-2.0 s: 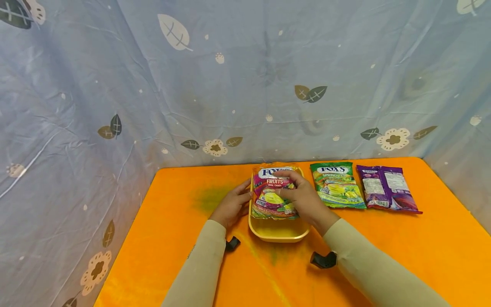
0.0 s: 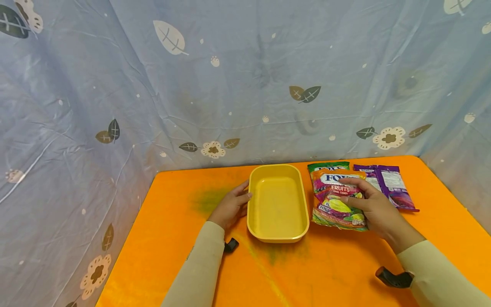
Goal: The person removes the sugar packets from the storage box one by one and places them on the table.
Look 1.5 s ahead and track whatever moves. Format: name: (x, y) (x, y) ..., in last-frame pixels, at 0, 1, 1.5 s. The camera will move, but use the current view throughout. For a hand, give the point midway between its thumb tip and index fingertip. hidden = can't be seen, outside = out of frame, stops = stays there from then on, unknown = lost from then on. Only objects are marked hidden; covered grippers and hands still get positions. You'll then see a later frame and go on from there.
orange and red Fox's Fruits candy packet: (340, 200) (345, 229) (346, 231)
right hand: (343, 187) (348, 216) (364, 210)

